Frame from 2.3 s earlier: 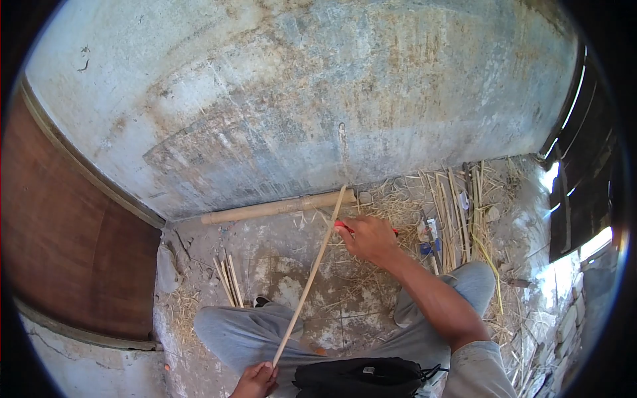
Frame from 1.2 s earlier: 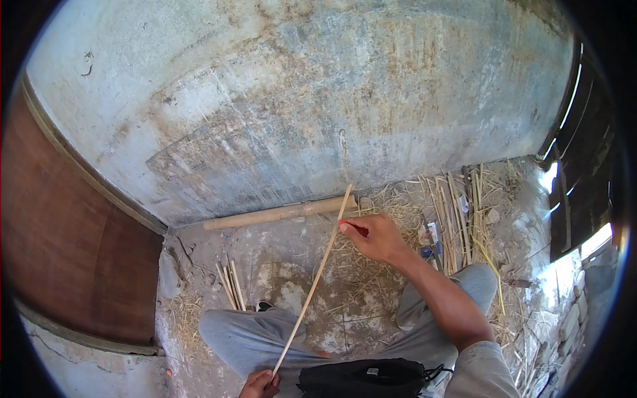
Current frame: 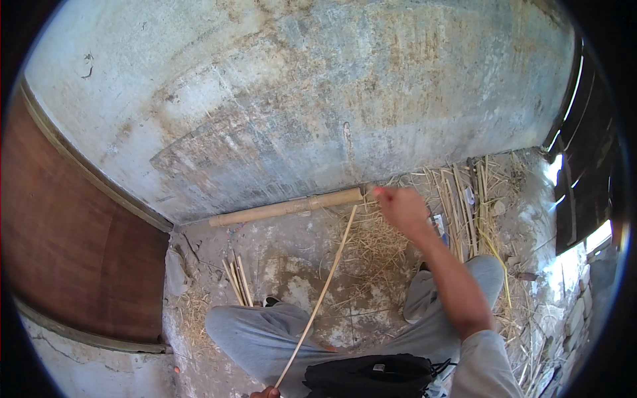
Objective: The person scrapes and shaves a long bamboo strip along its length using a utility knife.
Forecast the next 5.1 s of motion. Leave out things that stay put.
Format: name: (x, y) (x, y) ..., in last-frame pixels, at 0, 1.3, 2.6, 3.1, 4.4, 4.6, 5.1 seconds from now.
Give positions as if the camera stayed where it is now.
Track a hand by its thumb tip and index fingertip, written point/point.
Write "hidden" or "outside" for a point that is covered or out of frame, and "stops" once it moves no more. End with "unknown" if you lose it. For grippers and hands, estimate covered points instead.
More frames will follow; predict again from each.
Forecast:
long bamboo strip: (320, 300) (335, 278) (314, 265) (313, 264) (315, 274) stops
red utility knife: hidden (396, 194) (372, 194) (365, 202) (367, 199) (398, 177) (364, 210)
left hand: (274, 389)/outside (299, 345)/(289, 335) (318, 254)/(324, 250) (312, 251)/(326, 259) (311, 272)/(316, 290) (306, 270)/(311, 289) (308, 266)/(313, 286)
right hand: (379, 193)/(384, 194) (378, 188)/(381, 199) (362, 195)/(366, 189) (354, 202)/(354, 194) (361, 196)/(364, 192) (386, 174)/(389, 174) (352, 209)/(354, 204)

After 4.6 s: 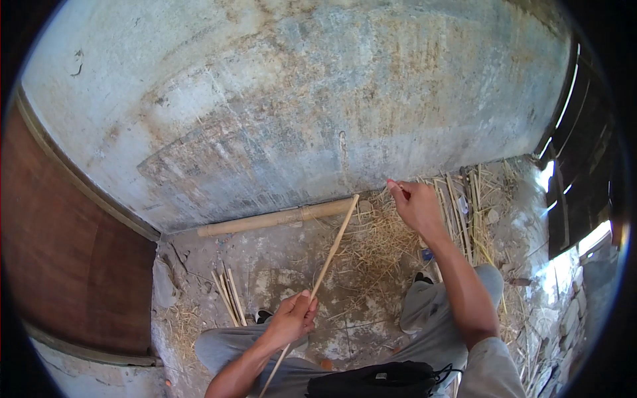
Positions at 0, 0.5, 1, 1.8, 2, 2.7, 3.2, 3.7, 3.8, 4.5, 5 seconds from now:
long bamboo strip: (315, 293) (316, 291) (315, 293) (315, 292) (316, 294) (310, 285) (316, 289) (317, 300) (327, 304) (321, 291) (319, 289)
red utility knife: (402, 191) (369, 226) (396, 197) (361, 229) (364, 224) (367, 221) (364, 227) (363, 220) (389, 202) (378, 217) (377, 217)
left hand: (308, 290)/(314, 309) (310, 286)/(316, 305) (309, 290)/(312, 310) (311, 286)/(316, 305) (313, 289)/(317, 309) (306, 284)/(312, 302) (310, 287)/(317, 308) (315, 296)/(320, 315) (318, 301)/(322, 321) (323, 287)/(328, 301) (321, 286)/(330, 293)
right hand: (391, 187)/(393, 188) (357, 225)/(358, 220) (387, 195)/(389, 194) (353, 230)/(356, 222) (360, 221)/(363, 217) (357, 219)/(355, 211) (355, 228)/(356, 218) (362, 218)/(365, 214) (382, 200)/(385, 200) (366, 214)/(365, 220) (366, 215)/(363, 216)

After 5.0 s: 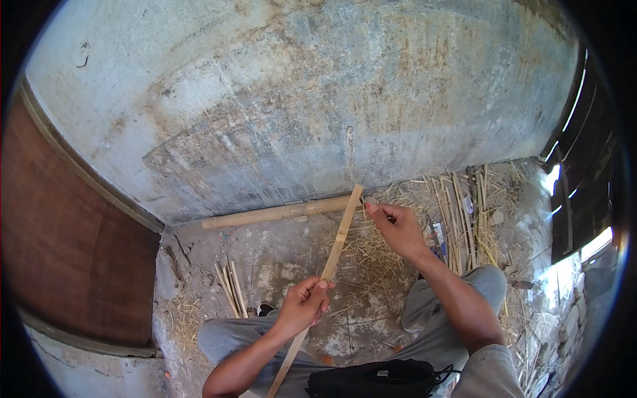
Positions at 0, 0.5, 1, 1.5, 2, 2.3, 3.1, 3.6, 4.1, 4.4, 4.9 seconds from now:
long bamboo strip: (322, 284) (321, 286) (330, 295) (318, 286) (323, 289) (316, 286) (321, 288) (315, 286) (321, 288) (325, 292) (318, 286)
red utility knife: (383, 213) (370, 225) (402, 191) (369, 229) (366, 230) (404, 193) (368, 227) (392, 197) (368, 227) (373, 218) (380, 210)
left hand: (325, 281)/(333, 288) (317, 280)/(322, 299) (320, 290)/(323, 311) (312, 280)/(317, 301) (319, 287)/(323, 307) (313, 289)/(317, 308) (318, 291)/(320, 309) (311, 286)/(314, 307) (317, 288)/(318, 307) (321, 296)/(322, 315) (318, 290)/(319, 301)
right hand: (372, 210)/(369, 211) (360, 226)/(362, 220) (392, 195)/(396, 193) (360, 227)/(361, 221) (359, 229)/(360, 224) (393, 194)/(397, 195) (358, 227)/(361, 218) (386, 195)/(386, 190) (358, 227)/(360, 222) (367, 216)/(369, 209) (370, 206)/(366, 204)

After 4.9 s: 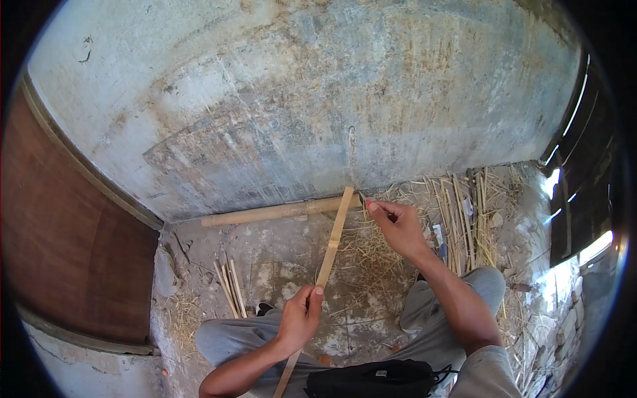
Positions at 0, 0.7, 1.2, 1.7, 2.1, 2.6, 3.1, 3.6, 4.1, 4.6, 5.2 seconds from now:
red utility knife: (382, 210) (385, 204) (378, 214) (377, 216) (378, 215) (375, 212) (384, 213) (375, 221) (419, 181) (376, 215) (419, 181)
left hand: (320, 290)/(320, 301) (326, 291)/(324, 298) (319, 286)/(323, 300) (320, 287)/(327, 308) (324, 285)/(337, 298) (325, 291)/(328, 309) (321, 284)/(329, 300) (321, 288)/(326, 302) (316, 289)/(319, 305) (320, 287)/(324, 300) (311, 288)/(319, 305)
right hand: (372, 206)/(369, 204) (378, 200)/(371, 212) (368, 210)/(367, 209) (368, 215)/(370, 207) (369, 216)/(371, 209) (379, 205)/(385, 204) (376, 210)/(376, 207) (366, 221)/(368, 214) (409, 175)/(408, 176) (365, 215)/(366, 209) (407, 180)/(409, 180)

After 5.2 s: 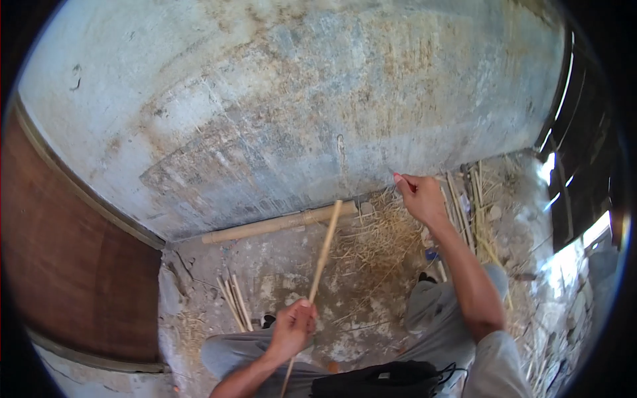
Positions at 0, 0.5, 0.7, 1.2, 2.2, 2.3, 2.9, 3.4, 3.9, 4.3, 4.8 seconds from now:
long bamboo strip: (313, 295) (315, 296) (315, 295) (317, 296) (317, 296) (319, 297) (310, 294) (313, 293) (317, 294) (320, 296) (326, 297)
red utility knife: (407, 184) (363, 224) (362, 231) (360, 231) (354, 244) (354, 244) (396, 196) (367, 213) (371, 223) (376, 216) (364, 228)
left hand: (307, 298)/(316, 314) (311, 293)/(322, 308) (311, 292)/(321, 308) (312, 295)/(321, 313) (314, 292)/(322, 308) (314, 293)/(323, 311) (311, 298)/(315, 311) (316, 294)/(318, 305) (321, 296)/(324, 305) (326, 297)/(327, 306) (333, 300)/(335, 305)
right hand: (394, 184)/(397, 184) (355, 224)/(357, 218) (353, 232)/(356, 223) (354, 233)/(358, 225) (346, 248)/(348, 240) (346, 249)/(349, 241) (384, 196)/(389, 197) (363, 222)/(370, 210) (374, 225)/(374, 219) (358, 221)/(364, 229) (346, 235)/(347, 237)

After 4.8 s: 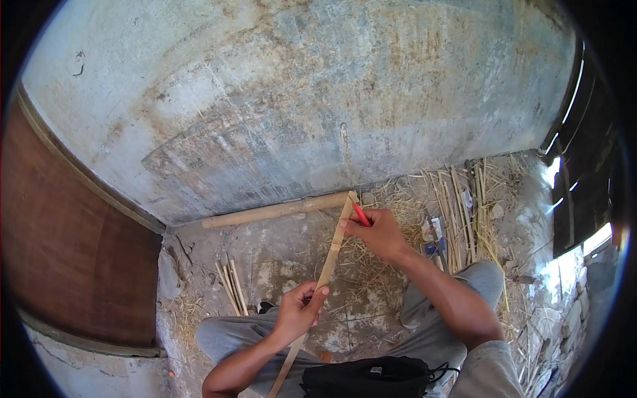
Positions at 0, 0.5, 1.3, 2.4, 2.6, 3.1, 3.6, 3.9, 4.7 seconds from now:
long bamboo strip: (320, 286) (321, 288) (321, 289) (317, 280) (318, 282) (329, 268) (339, 260) (335, 258) (332, 250)
red utility knife: (362, 217) (364, 216) (362, 217) (353, 244) (353, 244) (368, 232) (371, 229) (359, 240) (358, 232)
left hand: (327, 289)/(329, 294) (330, 296)/(321, 287) (326, 298)/(320, 292) (316, 273)/(331, 276) (318, 273)/(332, 275) (325, 295)/(330, 295) (336, 292)/(340, 290) (331, 287)/(336, 286) (328, 274)/(336, 279)
right hand: (343, 224)/(345, 225) (344, 223)/(346, 226) (343, 224)/(346, 228) (329, 251)/(332, 252) (331, 250)/(331, 253) (343, 231)/(344, 234) (349, 227)/(349, 238) (336, 243)/(339, 250) (336, 237)/(339, 241)

